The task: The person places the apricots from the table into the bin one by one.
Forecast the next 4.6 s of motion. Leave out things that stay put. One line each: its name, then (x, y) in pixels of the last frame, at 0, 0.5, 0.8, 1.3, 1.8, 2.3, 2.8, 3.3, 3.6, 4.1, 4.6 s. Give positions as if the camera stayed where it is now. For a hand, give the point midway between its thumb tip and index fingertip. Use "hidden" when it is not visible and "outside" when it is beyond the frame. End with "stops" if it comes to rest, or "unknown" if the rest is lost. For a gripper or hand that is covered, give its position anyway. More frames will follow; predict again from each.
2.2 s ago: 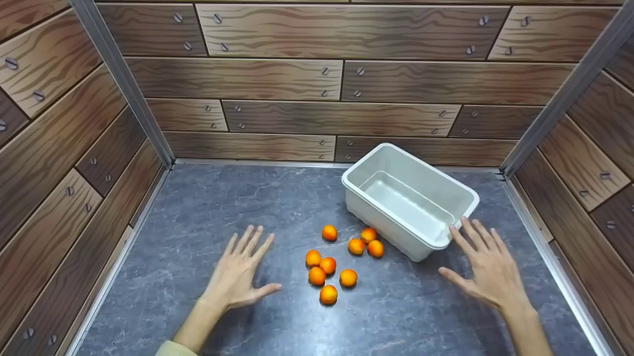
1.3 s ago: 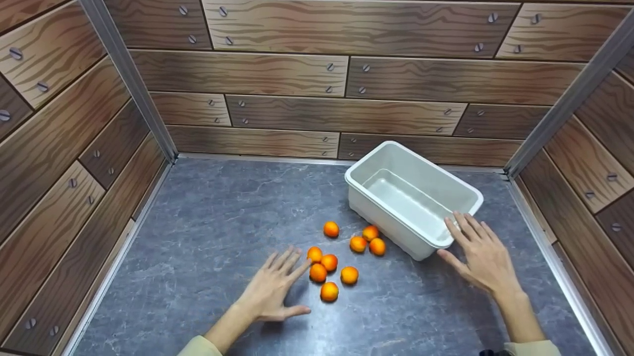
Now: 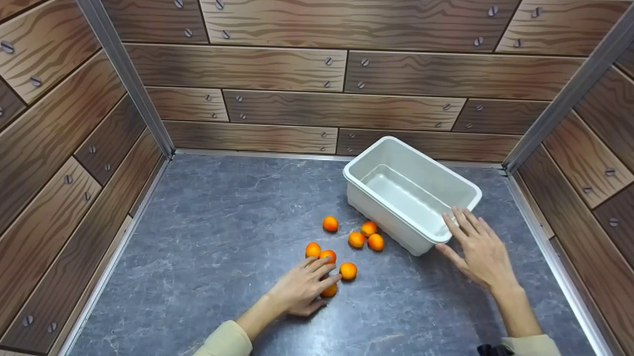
orange apricot: (330, 290) (331, 289) (330, 289) (336, 276) (353, 259) (367, 241) (385, 221) (399, 203) (404, 197) (409, 198) (400, 205)
left hand: (345, 290) (345, 291) (345, 290) (349, 278) (366, 261) (381, 245) (398, 223) (411, 208) (416, 202) stops

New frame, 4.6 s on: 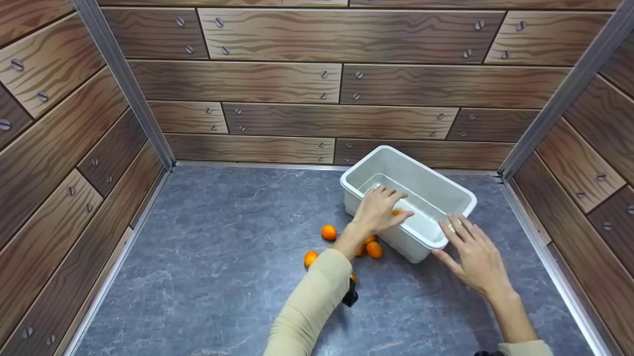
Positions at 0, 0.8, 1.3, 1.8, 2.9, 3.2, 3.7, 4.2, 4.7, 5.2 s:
orange apricot: (329, 232) (329, 232) (329, 232) (329, 232) (329, 232) (329, 232) (329, 231) (328, 231) (330, 227) (336, 217)
left hand: (415, 209) (404, 212) (385, 213) (363, 219) (339, 229) (340, 231) (341, 234) (340, 234) (342, 230) (347, 222)

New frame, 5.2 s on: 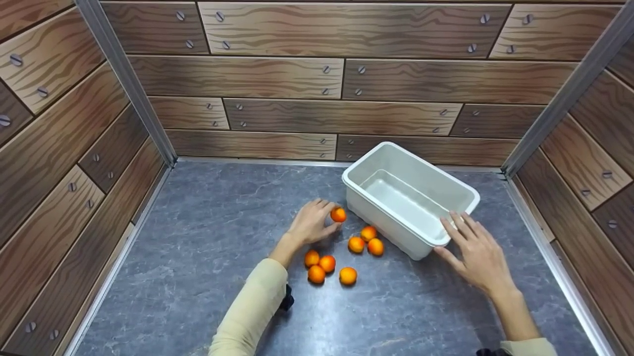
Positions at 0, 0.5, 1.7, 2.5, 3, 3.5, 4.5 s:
orange apricot: (338, 215) (343, 200) (389, 198) (404, 204) (383, 188) stops
left hand: (349, 219) (354, 206) (396, 201) (410, 208) (409, 210) (399, 217) (353, 235)

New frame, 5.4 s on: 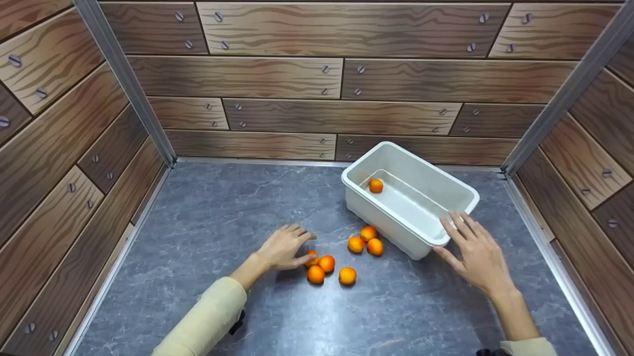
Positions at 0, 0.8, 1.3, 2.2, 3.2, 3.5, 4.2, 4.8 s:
orange apricot: (311, 258) (311, 257) (310, 254) (313, 240) (343, 215) (353, 209) (378, 198) (398, 197)
left hand: (325, 250) (323, 255) (322, 256) (323, 242) (352, 220) (362, 214) (386, 203) (405, 202)

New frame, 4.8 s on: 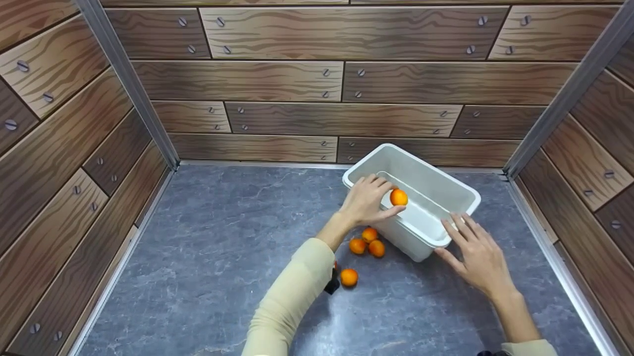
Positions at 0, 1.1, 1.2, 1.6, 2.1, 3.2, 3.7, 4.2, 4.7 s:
orange apricot: (398, 198) hidden hidden hidden hidden (404, 219) stops
left hand: (406, 203) (409, 206) (408, 206) (406, 208) (393, 215) (358, 246) (347, 259) (343, 266) (341, 267)

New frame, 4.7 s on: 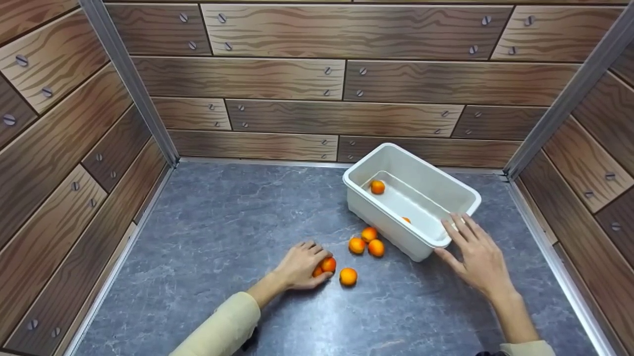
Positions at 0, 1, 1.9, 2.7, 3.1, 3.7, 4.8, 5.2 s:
red-orange apricot: (328, 264) (337, 254) (356, 234) (377, 214) (391, 209) (401, 204) (402, 213) (402, 213)
orange apricot: (317, 272) (326, 262) (325, 267) stops
left hand: (340, 266) (349, 256) (367, 237) (389, 218) (401, 213) (409, 208) (400, 209) (389, 213)

